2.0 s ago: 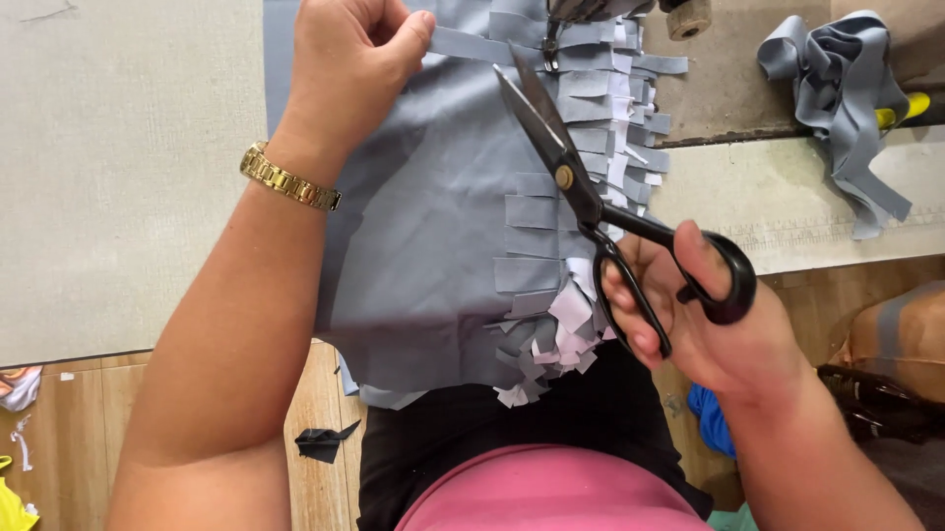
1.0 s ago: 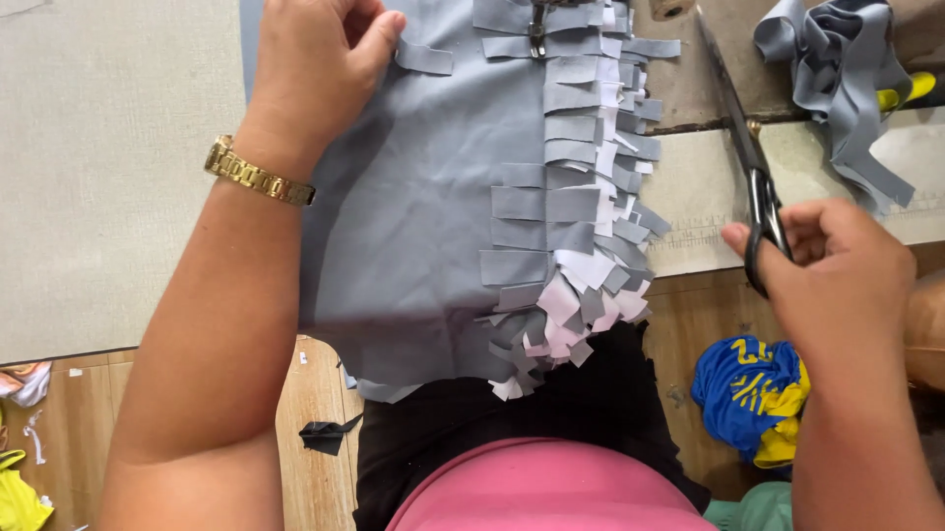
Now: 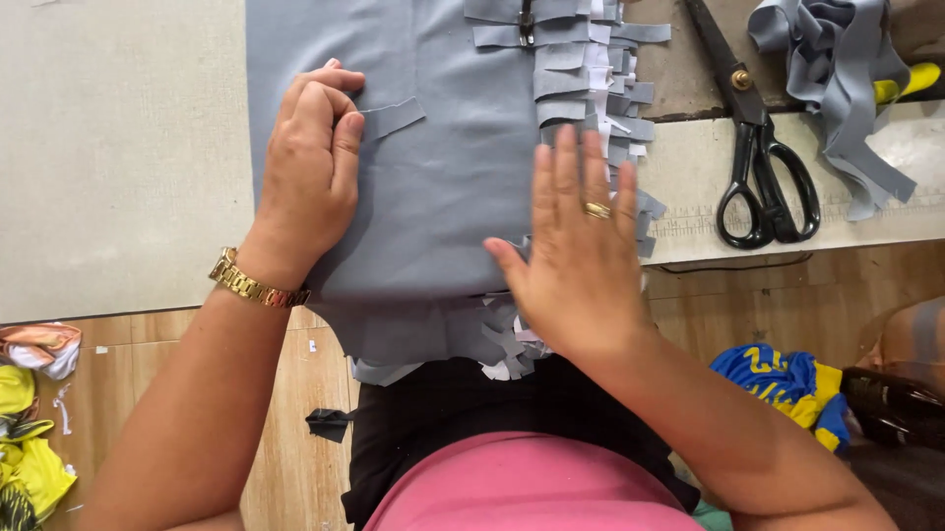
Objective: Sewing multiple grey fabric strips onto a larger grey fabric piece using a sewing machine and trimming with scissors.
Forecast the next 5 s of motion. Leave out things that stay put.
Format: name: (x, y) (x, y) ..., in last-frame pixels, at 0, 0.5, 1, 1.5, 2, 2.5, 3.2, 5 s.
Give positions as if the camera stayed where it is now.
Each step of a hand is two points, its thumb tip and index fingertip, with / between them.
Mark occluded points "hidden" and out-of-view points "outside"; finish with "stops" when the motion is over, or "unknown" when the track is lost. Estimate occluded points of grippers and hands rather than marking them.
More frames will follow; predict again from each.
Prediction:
short grey fabric strip: (384, 118) (414, 130) (537, 55) (521, 60) (530, 60) (529, 59) (528, 53) (528, 35)
left hand: (347, 115)/(353, 123) (417, 133)/(400, 136) (499, 40)/(476, 56) (484, 44)/(470, 54) (504, 119)/(521, 58) (501, 125)/(518, 59) (497, 115)/(517, 51) unknown
right hand: (484, 241)/(539, 145) (576, 253)/(583, 152) (564, 49)/(580, 53) (539, 49)/(574, 66) (548, 109)/(542, 70) (534, 135)/(536, 87) (536, 125)/(540, 80) (517, 205)/(566, 106)

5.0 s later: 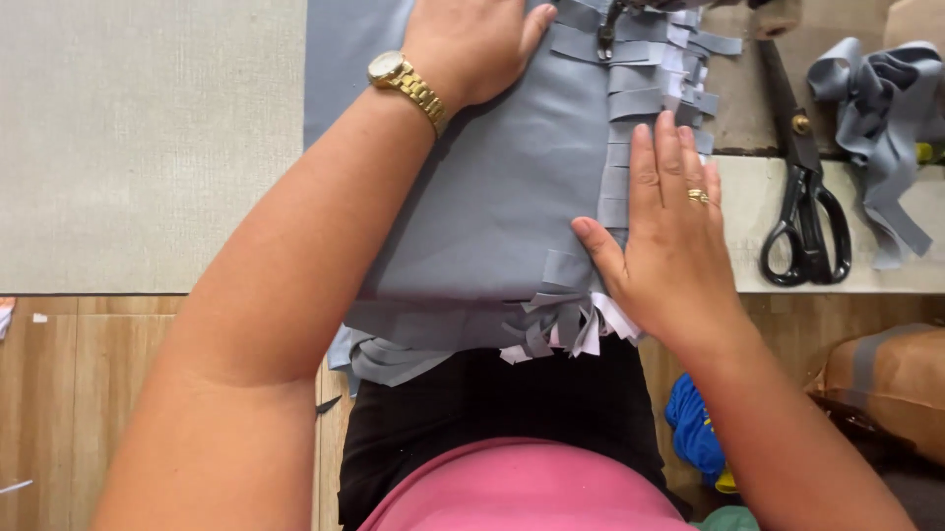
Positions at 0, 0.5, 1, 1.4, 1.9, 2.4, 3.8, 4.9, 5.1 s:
large grey fabric with fringe: (502, 162) (494, 162) (477, 157) (471, 174) (483, 181) (484, 177) (487, 164) stops
long grey fabric strip: hidden hidden hidden hidden hidden hidden hidden (741, 386) (675, 373)
bundle of grey fabric strips: (879, 118) (879, 118) (879, 118) (879, 118) (879, 118) (879, 118) hidden (856, 122) (856, 122)
right hand: (577, 222)/(640, 129) (604, 306)/(687, 216) (608, 339)/(633, 274) (582, 380)/(583, 369) (690, 289)/(700, 273) (691, 282)/(699, 277) unknown

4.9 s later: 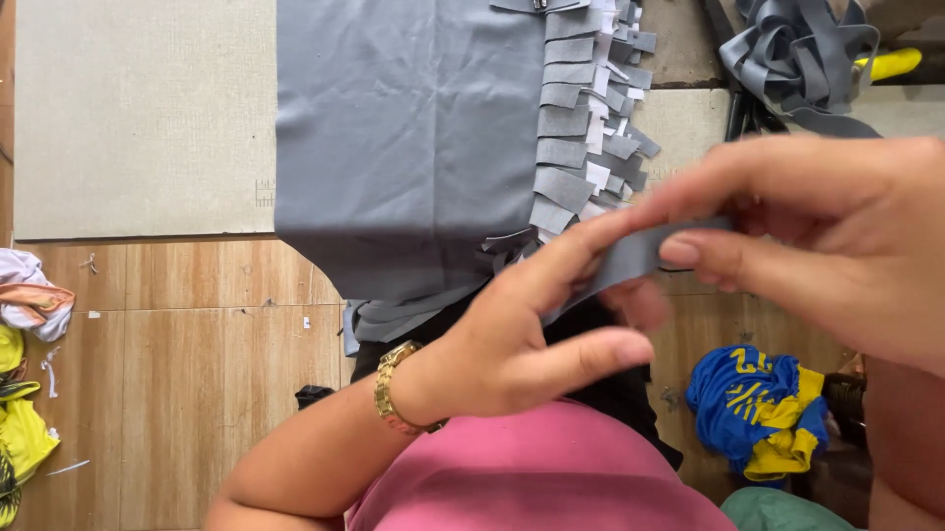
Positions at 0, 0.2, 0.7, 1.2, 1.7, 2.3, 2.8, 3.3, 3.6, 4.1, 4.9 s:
long grey fabric strip: (623, 260) (571, 258) (527, 238) (414, 52) (396, 38) (377, 47) (415, 21) stops
left hand: (635, 338)/(643, 211) (579, 286)/(587, 232) (461, 236)/(469, 233) (378, 46)/(369, 44) (521, 30)/(516, 39) (506, 3)/(489, 23) (524, 69)/(543, 31) (521, 76)/(536, 25) (517, 77)/(537, 17) stops
right hand: (672, 250)/(648, 176) (672, 242)/(661, 216) (635, 223)/(633, 236) (561, 91)/(570, 79) (566, 18)/(575, 5) (573, 9)/outside (574, 42)/(569, 20) (570, 57)/(556, 31) (575, 56)/(554, 19) (570, 59)/(555, 26) (574, 46)/(557, 9)

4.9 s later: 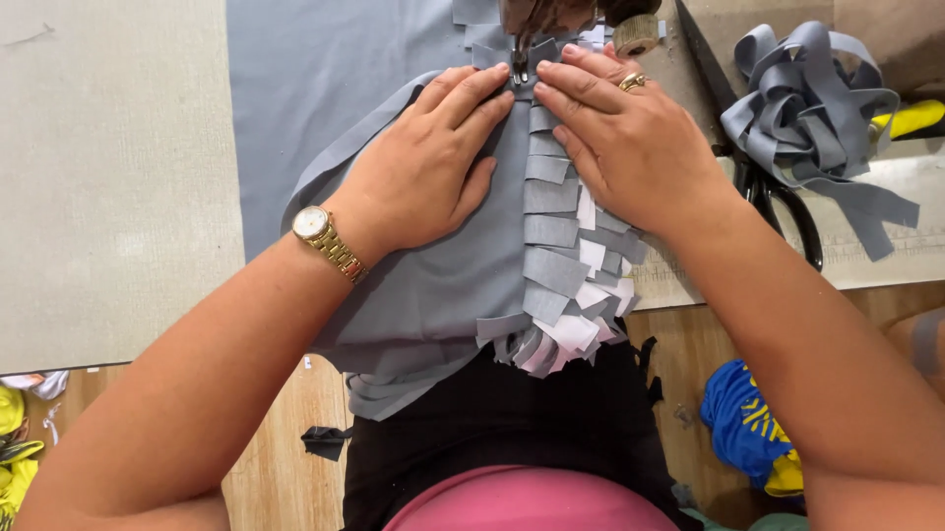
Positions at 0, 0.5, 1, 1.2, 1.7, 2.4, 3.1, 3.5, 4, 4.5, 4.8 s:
black tailor scissors: (743, 159) (743, 159) (738, 161) (747, 152) (609, 270) (534, 219) (676, 227) (798, 192) (737, 172) stops
long grey fabric strip: (376, 118) (369, 98) (431, 72) (430, 72) (420, 69) (424, 81) (373, 66) (383, 44) (480, 158) (464, 103) (455, 93)
left hand: (493, 157)/(511, 93) (488, 140)/(509, 80) (431, 76)/(418, 66) (397, 78)/(414, 64) (403, 73)/(438, 69) (406, 80)/(437, 84) (353, 59)/(378, 58) (372, 46)/(399, 44) (460, 149)/(505, 157) (441, 97)/(462, 96) (431, 83)/(443, 69)
right hand: (557, 123)/(535, 87) (575, 130)/(552, 70) (729, 252)/(758, 216) (800, 221)/(773, 205) (733, 330)/(635, 332) (600, 267)/(582, 293) (713, 310)/(711, 312) (754, 243)/(793, 248) (662, 196)/(659, 155) (548, 89)/(558, 94) (550, 85)/(565, 93)

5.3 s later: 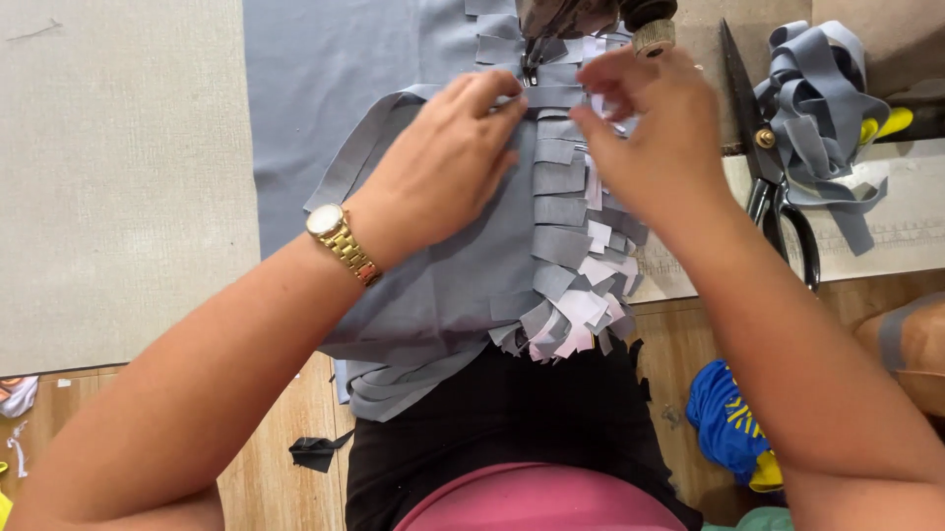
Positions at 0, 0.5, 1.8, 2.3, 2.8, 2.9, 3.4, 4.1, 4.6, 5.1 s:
black tailor scissors: (768, 170) (768, 170) (768, 170) (774, 170) (634, 245) (597, 226) (548, 195) (762, 163) (788, 136) (788, 136)
large grey fabric with fringe: (437, 189) (442, 184) (442, 177) (438, 171) (438, 171) (438, 171) (438, 171) (438, 171) (440, 176) (450, 244)
long grey fabric strip: (387, 106) (390, 106) (389, 89) (438, 81) (422, 57) (422, 56) (425, 63) (401, 64) (350, 126) (352, 133)
left hand: (513, 151)/(523, 101) (511, 165)/(523, 106) (505, 149)/(523, 79) (433, 82)/(423, 70) (398, 58)/(430, 58) (400, 57)/(430, 60) (401, 67)/(433, 69) (423, 80)/(419, 47) (393, 232)/(353, 158) (395, 233)/(349, 162)
right hand: (573, 115)/(577, 87) (553, 153)/(547, 115) (568, 138)/(553, 98) (740, 274)/(776, 240) (779, 297)/(651, 290) (740, 263)/(630, 301) (636, 229)/(585, 276) (737, 223)/(775, 223) (637, 377)/(627, 344) (600, 398)/(595, 347)

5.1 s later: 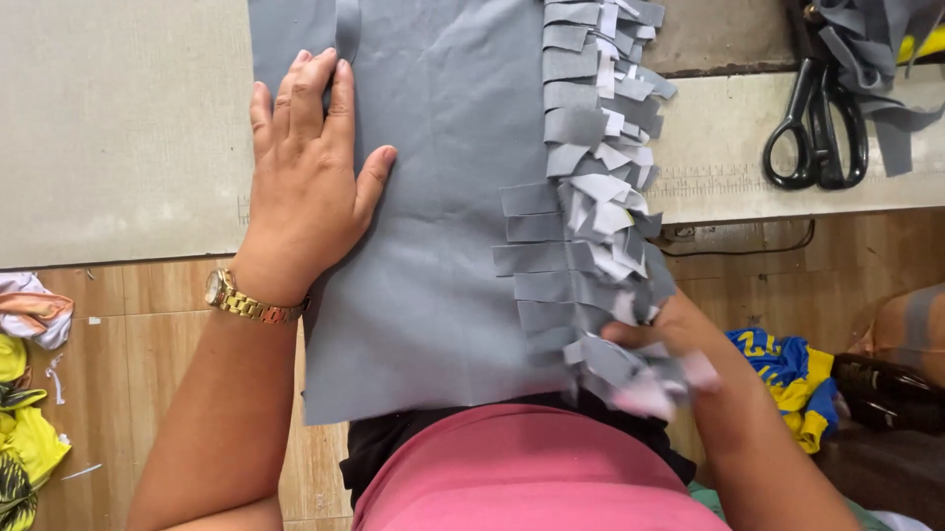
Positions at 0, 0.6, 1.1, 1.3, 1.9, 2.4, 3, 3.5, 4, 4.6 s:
large grey fabric with fringe: (450, 170) (448, 117) (447, 108) stops
long grey fabric strip: (347, 32) (344, 38) (342, 34) (344, 32) (436, 132) (496, 1) (493, 3) outside stops
left hand: (391, 146)/(344, 66) (394, 151)/(345, 68) (396, 153)/(346, 68) (396, 154)/(346, 67) (430, 130)/(458, 113) outside (474, 3)/outside (510, 59)/(531, 8) (510, 67)/(526, 3) (505, 73)/(531, 3)
right hand: (595, 332)/(595, 285) (419, 313)/(418, 221) (630, 254)/(645, 185) (625, 249)/(634, 184) (581, 172)/(571, 93) (575, 4)/(575, 8) outside (561, 46)/(551, 23) (561, 46)/(554, 23) (563, 45)/(561, 28)

